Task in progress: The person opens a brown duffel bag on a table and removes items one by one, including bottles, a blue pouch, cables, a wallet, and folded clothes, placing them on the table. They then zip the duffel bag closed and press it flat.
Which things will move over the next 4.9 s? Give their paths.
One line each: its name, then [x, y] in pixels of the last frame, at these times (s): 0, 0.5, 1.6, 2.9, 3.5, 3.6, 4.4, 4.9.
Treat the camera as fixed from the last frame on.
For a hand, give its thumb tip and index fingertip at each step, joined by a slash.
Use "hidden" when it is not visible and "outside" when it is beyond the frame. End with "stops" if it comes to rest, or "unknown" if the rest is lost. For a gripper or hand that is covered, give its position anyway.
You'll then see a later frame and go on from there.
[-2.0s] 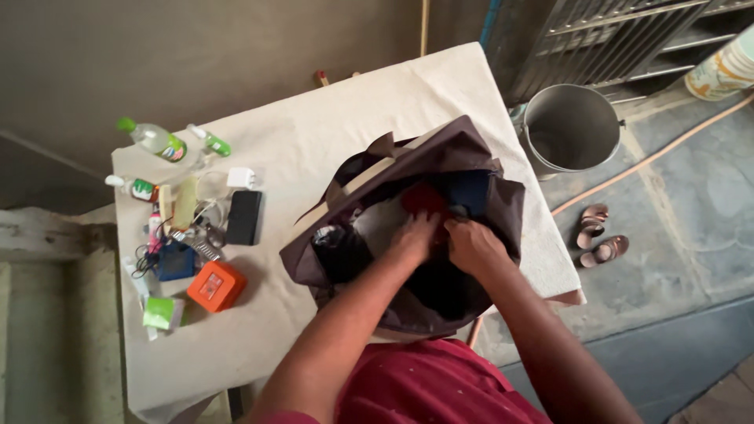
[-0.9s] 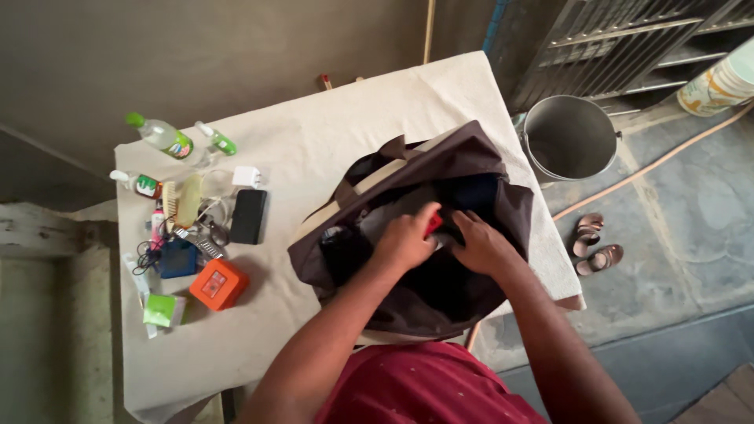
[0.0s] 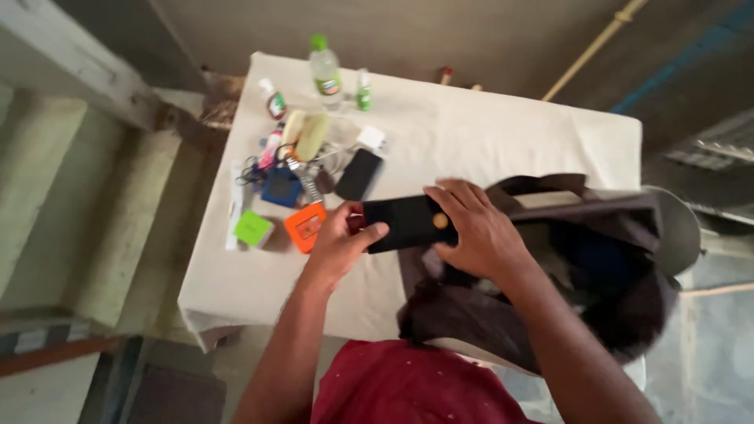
long black box with gold emblem: [410, 223] [296, 262] [307, 254] [279, 236] stops
orange square box: [306, 227] [306, 227] [345, 234] [329, 216] stops
blue pouch with star and strap: [595, 261] [595, 261] [595, 261] [595, 261] [595, 261] [595, 261] [589, 254] [545, 263]
left hand: [381, 225]/[371, 212] [287, 283]/[281, 281] [303, 274]/[290, 271] [484, 275]/[492, 251] [508, 267]/[507, 263] [507, 263]/[504, 262] [538, 314]/[546, 305] [491, 278]/[481, 245]
right hand: [440, 247]/[432, 188] [369, 279]/[348, 241] [391, 260]/[372, 231] [528, 266]/[532, 241] [545, 291]/[557, 266] [545, 291]/[557, 267] [525, 264]/[530, 231] [518, 292]/[519, 258]

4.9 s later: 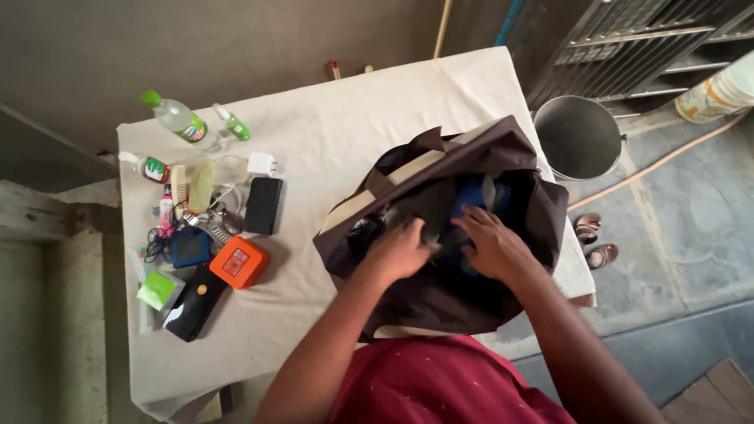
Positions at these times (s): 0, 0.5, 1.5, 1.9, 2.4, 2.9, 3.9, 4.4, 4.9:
blue pouch with star and strap: [477, 214] [478, 208] [411, 208] [346, 178] [305, 143] [362, 120] [318, 143] [281, 132] [281, 132]
left hand: [438, 247]/[420, 220] [480, 259]/[451, 205] [352, 226]/[351, 193] [327, 231]/[313, 195] [301, 187]/[292, 178] [354, 197]/[349, 187] [352, 227]/[334, 211] [385, 238]/[391, 229] [443, 287]/[437, 286]
right hand: [469, 249]/[457, 217] [483, 243]/[478, 205] [466, 162]/[462, 134] [374, 100]/[375, 93] [337, 180]/[360, 160] [388, 127]/[401, 139] [363, 174]/[367, 150] [400, 170]/[391, 155] [470, 241]/[466, 222]

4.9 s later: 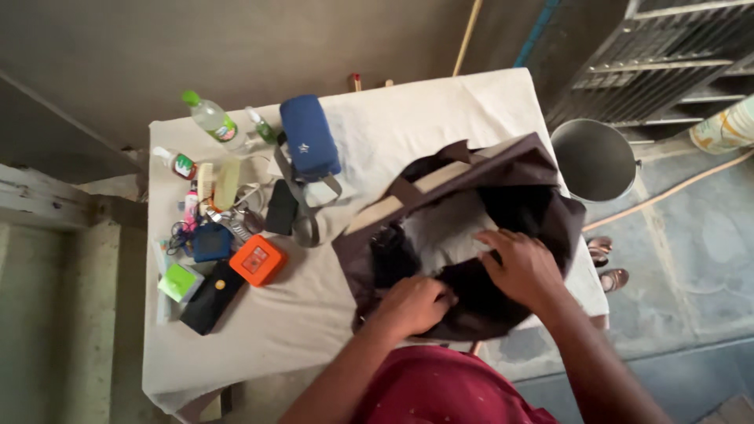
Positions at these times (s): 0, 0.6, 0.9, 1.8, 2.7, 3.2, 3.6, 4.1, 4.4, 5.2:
brown duffel bag: [459, 236] [444, 243] [442, 244] [449, 241] [431, 258] [460, 265] [457, 264] [450, 265] stops
small dark purple checked cloth: [391, 250] [391, 250] [371, 249] [495, 228] [498, 267] [495, 248] [550, 155] [513, 144] stops
folded beige cloth: [448, 230] [448, 230] [448, 230] [448, 230] [448, 230] [448, 230] [448, 230] [448, 260] [432, 275] [446, 259]
left hand: [455, 299]/[448, 298] [403, 279]/[411, 257] [376, 266]/[377, 260] [453, 260]/[438, 222] [377, 211]/[373, 182] [427, 237]/[423, 200] [431, 249]/[435, 225] [410, 279]/[421, 251] [400, 298]/[405, 267] [445, 267]/[445, 247]
right hand: [484, 255]/[480, 236] [453, 305]/[453, 277] [448, 307]/[449, 279] [483, 254]/[493, 243] [487, 275]/[489, 269] [515, 264]/[522, 249] [593, 172]/[591, 142] [521, 192]/[524, 190] [469, 268]/[461, 262] [454, 282]/[450, 245]

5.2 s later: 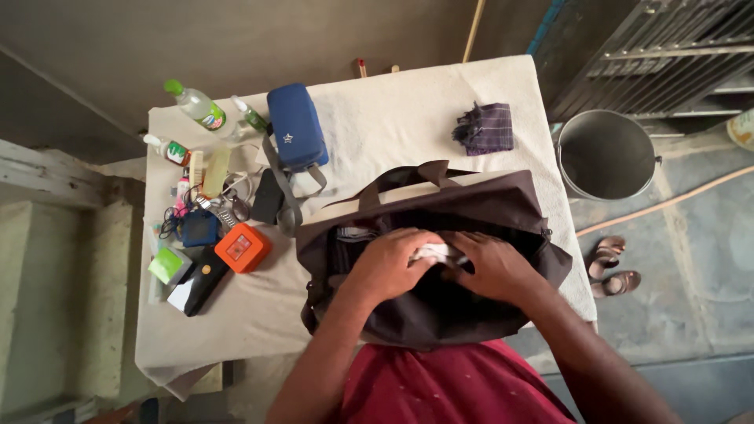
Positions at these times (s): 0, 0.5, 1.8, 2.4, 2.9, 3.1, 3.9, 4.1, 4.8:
brown duffel bag: [430, 253] [430, 253] [423, 264] stops
folded beige cloth: [435, 251] [474, 228] [481, 110] stops
pink plaid towel: [351, 241] [351, 241] hidden [348, 269] [351, 269] [352, 266] [412, 256] [423, 247] [458, 242]
left hand: [436, 259]/[438, 239] [424, 229]/[399, 181] [375, 249]/[377, 238] [374, 309]/[379, 290] [375, 290]/[375, 288] [373, 276]/[373, 277] [383, 247]/[387, 228] [405, 233]/[406, 216] [387, 240]/[390, 194]
right hand: [449, 274]/[447, 236] [492, 224]/[488, 215] [517, 147]/[510, 144] [441, 288]/[436, 263] [449, 286]/[444, 261] [451, 286]/[446, 259] [412, 296]/[417, 252] [414, 281]/[426, 224] [499, 272]/[465, 202]

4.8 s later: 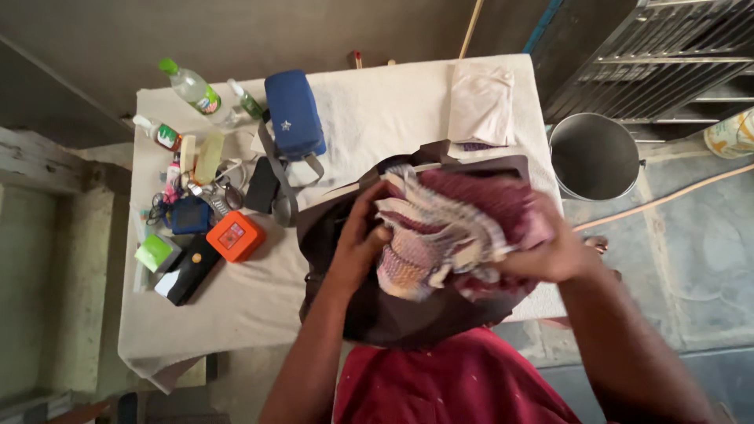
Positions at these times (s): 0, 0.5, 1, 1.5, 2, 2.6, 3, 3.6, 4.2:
brown duffel bag: [418, 253] [418, 253] [418, 253] [418, 253] [427, 251] [425, 266] [425, 268] [421, 253] [421, 253]
pink plaid towel: [457, 233] [441, 174] [424, 82] [380, 113] stops
black T-shirt with white print: [435, 263] [435, 263] [435, 263] [435, 263] [435, 263] [435, 263] [443, 279] [450, 283] [448, 219]
left hand: [383, 232]/[386, 187] [362, 200]/[353, 175] [353, 70]/[309, 37] [402, 235]/[404, 223] [394, 221]/[389, 164] [410, 299]/[406, 261] [410, 307]/[411, 296] [429, 301]/[446, 264] [418, 236]/[400, 180]
right hand: [495, 264]/[463, 195] [524, 130]/[506, 112] [499, 90]/[506, 61] [470, 178]/[462, 171] [476, 322]/[464, 320] [467, 340]/[466, 334] [452, 332]/[458, 323] [462, 312]/[447, 246] [481, 231]/[474, 175]

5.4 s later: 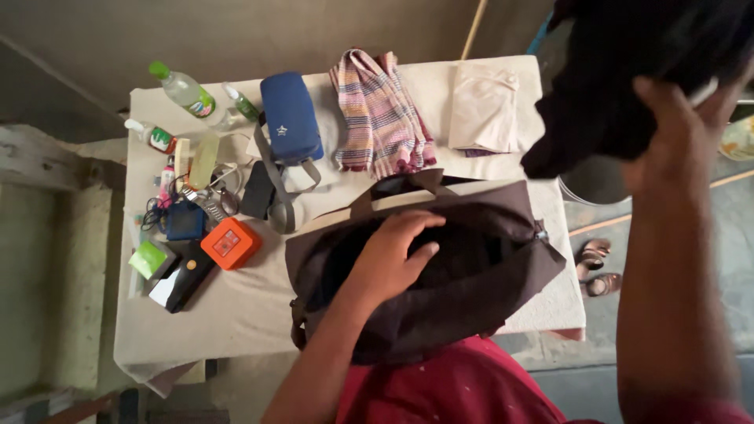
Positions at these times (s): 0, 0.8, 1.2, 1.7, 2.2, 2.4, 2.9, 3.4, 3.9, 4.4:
brown duffel bag: [422, 265] [416, 273] [423, 261] [429, 257] [424, 269] [424, 269] [418, 273] [421, 284] [402, 273] [402, 273]
black T-shirt with white print: [630, 77] [475, 114] stops
dark brown trousers: hidden [424, 286] [424, 286] [422, 282] [464, 303] [474, 313] [576, 255] [570, 270] [538, 238] [526, 159]
left hand: [437, 248]/[441, 219] [422, 330]/[423, 310] [405, 284]/[417, 265] [413, 247]/[418, 231] [454, 339]/[451, 324] [470, 345]/[461, 317] [425, 387]/[423, 386] [417, 405]/[437, 409] [487, 299]/[422, 182] [484, 193]/[489, 173]
right hand: [633, 94]/[713, 25] [440, 263]/[434, 249] [469, 278]/[470, 233] [472, 275]/[479, 235] [488, 333]/[447, 281] [489, 329]/[470, 290] [642, 255]/[646, 228] [678, 244]/[680, 212] [651, 147]/[645, 101] [542, 216]/[530, 167]

